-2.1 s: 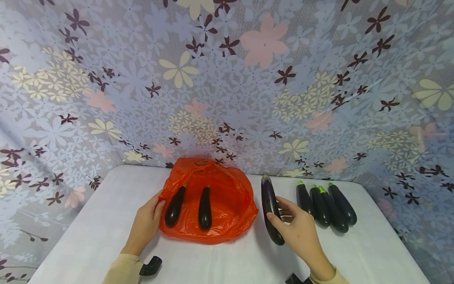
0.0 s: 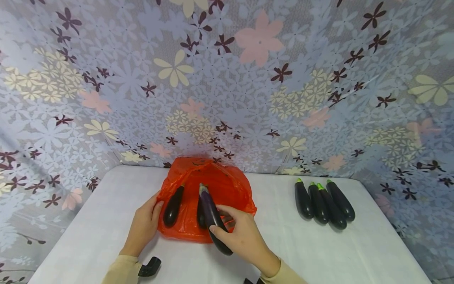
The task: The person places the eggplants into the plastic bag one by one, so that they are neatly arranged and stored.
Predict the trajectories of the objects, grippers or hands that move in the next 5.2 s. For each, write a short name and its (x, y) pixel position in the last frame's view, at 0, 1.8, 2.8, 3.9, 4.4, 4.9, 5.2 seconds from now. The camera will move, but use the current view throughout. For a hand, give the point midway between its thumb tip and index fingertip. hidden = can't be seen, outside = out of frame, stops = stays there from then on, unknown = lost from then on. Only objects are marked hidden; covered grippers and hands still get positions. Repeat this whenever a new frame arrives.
dark purple eggplant with pale stem: (214, 219) (192, 202) (186, 204) (182, 206) stops
right hand: (217, 215) (199, 195) (192, 201) (190, 199) (197, 202) (214, 205) (226, 206)

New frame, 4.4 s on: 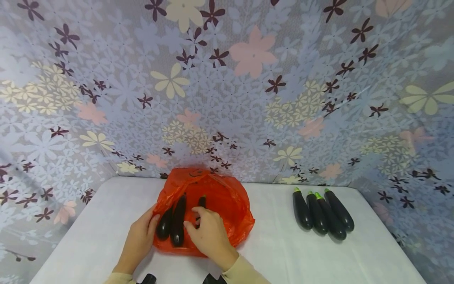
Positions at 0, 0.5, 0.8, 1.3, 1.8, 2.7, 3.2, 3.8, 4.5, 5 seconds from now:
dark purple eggplant with green stem: (302, 210) (302, 210) (302, 210) (302, 210) (302, 210) (302, 210) (302, 210) (298, 201) (295, 198) (289, 192)
right hand: (194, 214) (211, 217) (223, 218) (248, 212) (266, 202) (297, 194) (305, 194) (304, 198) (303, 201) (303, 202)

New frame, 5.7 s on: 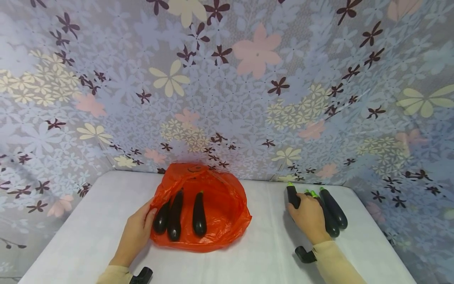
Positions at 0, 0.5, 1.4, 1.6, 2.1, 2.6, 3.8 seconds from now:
dark purple eggplant with green stem: (293, 199) (293, 206) (286, 215) (282, 216) (272, 224) (254, 237) (217, 228)
right hand: (299, 198) (296, 199) (288, 206) (285, 207) (276, 214) (259, 224) (221, 222)

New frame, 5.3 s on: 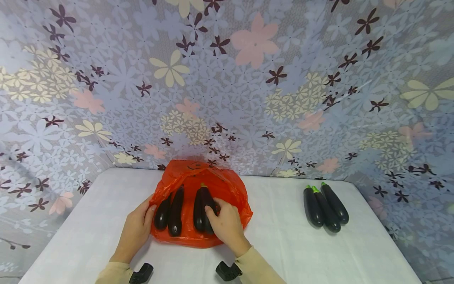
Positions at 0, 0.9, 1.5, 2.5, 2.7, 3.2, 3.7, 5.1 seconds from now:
right hand: (215, 202) (216, 206) (213, 207) (210, 204) (211, 202) (214, 201) (225, 203) (284, 191)

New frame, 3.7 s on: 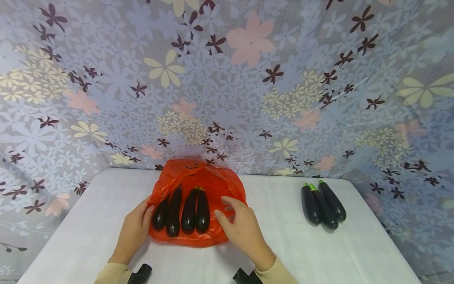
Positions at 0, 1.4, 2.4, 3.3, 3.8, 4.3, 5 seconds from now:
dark purple eggplant with green stem: (310, 205) (310, 205) (310, 205) (307, 194) stops
right hand: (224, 203) (282, 190) (306, 190) (310, 191) (311, 196) stops

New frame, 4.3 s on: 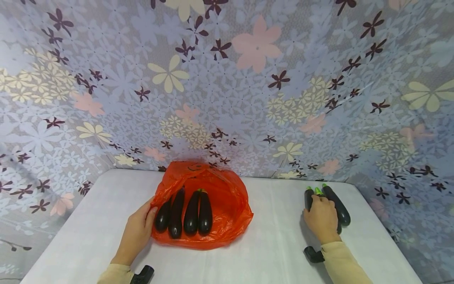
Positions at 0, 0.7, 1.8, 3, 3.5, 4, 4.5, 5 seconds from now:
dark purple eggplant with green stem: (309, 200) (310, 199) (303, 203) (276, 219) (260, 226) (237, 233) (227, 232) (221, 224)
right hand: (315, 203) (315, 201) (306, 201) (280, 214) (263, 221) (240, 227) (231, 224) (225, 217)

